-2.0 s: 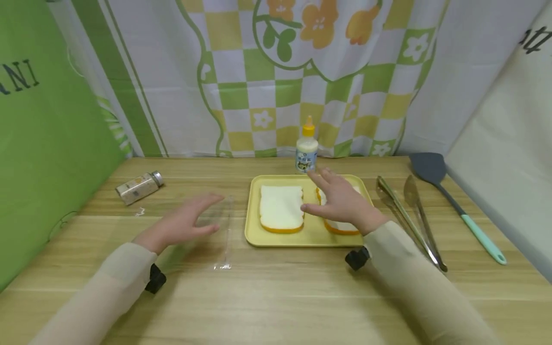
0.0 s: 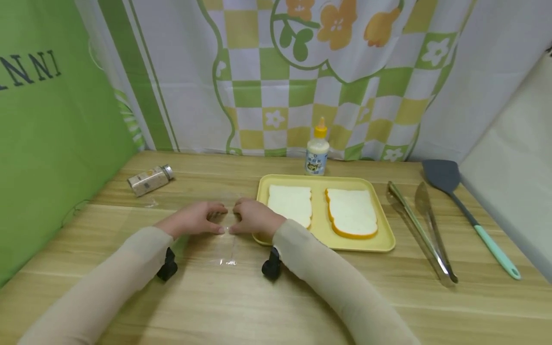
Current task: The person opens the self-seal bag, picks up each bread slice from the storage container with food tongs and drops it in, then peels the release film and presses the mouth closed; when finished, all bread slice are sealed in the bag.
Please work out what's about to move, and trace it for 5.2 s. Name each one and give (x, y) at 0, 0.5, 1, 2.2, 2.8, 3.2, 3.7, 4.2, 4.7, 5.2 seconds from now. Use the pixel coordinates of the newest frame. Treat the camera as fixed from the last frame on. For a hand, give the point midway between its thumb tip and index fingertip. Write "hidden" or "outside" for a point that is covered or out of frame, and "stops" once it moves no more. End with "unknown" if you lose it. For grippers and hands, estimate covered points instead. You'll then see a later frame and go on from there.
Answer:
clear self-seal plastic bag: (191, 228) (190, 225) (192, 225) (197, 214) stops
left hand: (231, 219) (230, 219) (220, 221) (208, 196) (204, 191) (207, 203) (209, 208) stops
right hand: (237, 223) (241, 219) (241, 220) (242, 220) (242, 221) (241, 218) (268, 197) (334, 197) (394, 201) (425, 209)

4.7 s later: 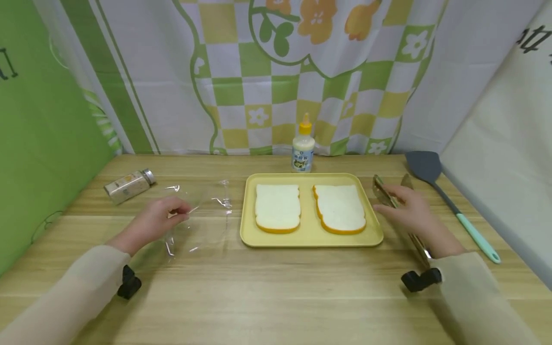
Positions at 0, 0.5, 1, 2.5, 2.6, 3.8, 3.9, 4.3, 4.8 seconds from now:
metal food tongs: (411, 220) (411, 220) (412, 222) (388, 208) (382, 208) (336, 223) (336, 223) (332, 223) (327, 221)
right hand: (381, 196) (410, 202) (409, 207) (384, 199) (379, 201) (333, 211) (332, 211) (328, 211) (321, 213)

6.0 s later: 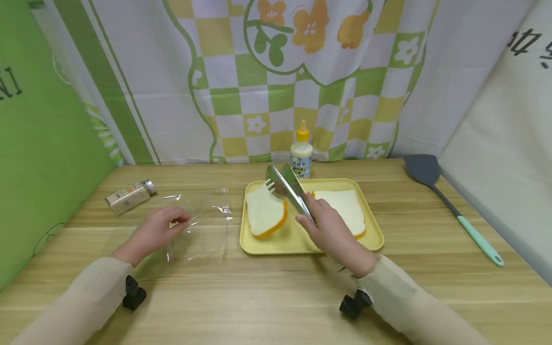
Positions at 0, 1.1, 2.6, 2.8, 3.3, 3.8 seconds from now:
metal food tongs: (304, 209) (262, 217) (301, 206) (303, 209) (305, 223) (305, 225)
white bread slice with orange crust: (267, 209) (241, 205) (266, 203) (268, 200) stops
right hand: (304, 204) (260, 212) (301, 206) (303, 208) (305, 221) (307, 221)

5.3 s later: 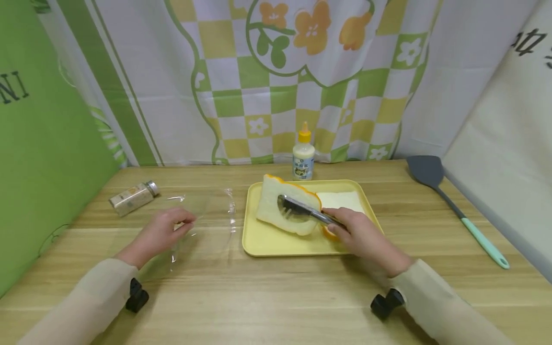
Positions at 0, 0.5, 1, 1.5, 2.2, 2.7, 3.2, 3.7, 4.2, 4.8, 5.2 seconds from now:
metal food tongs: (326, 219) (306, 220) (294, 228) (287, 233) (276, 232) (276, 229) (269, 232) (274, 231) (273, 229) (265, 224) (259, 226)
white bread slice with orange crust: (289, 206) (267, 212) (254, 222) (247, 228) (236, 227) (237, 222) (226, 229) (231, 229) (231, 228) (225, 222) (219, 225)
left hand: (200, 223) (206, 223) (209, 223) (214, 218) (219, 217) (218, 216) (218, 211) (212, 211) (214, 212) (219, 213) (223, 213)
right hand: (328, 217) (311, 221) (296, 227) (292, 235) (281, 233) (278, 229) (273, 230) (281, 236) (282, 232) (275, 229) (269, 231)

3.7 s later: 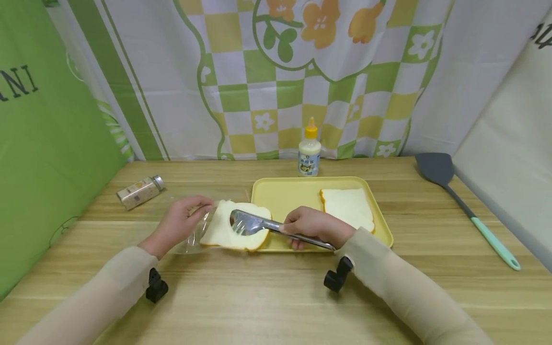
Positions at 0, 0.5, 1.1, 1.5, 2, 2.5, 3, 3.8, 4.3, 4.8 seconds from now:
metal food tongs: (279, 228) (278, 225) (270, 221) (264, 222) (255, 222) (256, 218) (250, 222) (240, 222) (243, 218) (235, 223)
white bread slice with orange crust: (236, 225) (236, 224) (231, 218) (224, 221) (216, 221) (218, 212) (213, 221) (197, 214) (201, 211) (192, 217)
left hand: (217, 207) (219, 208) (224, 209) (228, 209) (230, 208) (231, 208) (227, 203) (239, 206) stops
right hand: (285, 233) (287, 229) (280, 226) (274, 228) (263, 226) (263, 222) (259, 227) (246, 225) (249, 223) (243, 226)

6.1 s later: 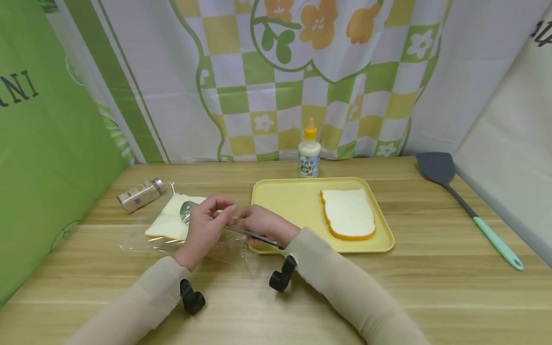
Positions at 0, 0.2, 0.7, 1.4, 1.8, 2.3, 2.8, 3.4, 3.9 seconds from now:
metal food tongs: (229, 226) (231, 227) (231, 227) (235, 228) (242, 226) (247, 228) (246, 230) (234, 228) (236, 228)
white bread slice with orange crust: (181, 219) (184, 221) (189, 224) (194, 226) (198, 225) (202, 225) (198, 226) (184, 225) (181, 227)
left hand: (239, 205) (239, 205) (234, 201) (228, 200) (222, 198) (219, 200) (224, 206) (232, 207) (227, 206)
right hand: (238, 225) (239, 226) (238, 230) (238, 231) (246, 227) (267, 237) (267, 237) (254, 235) (256, 234)

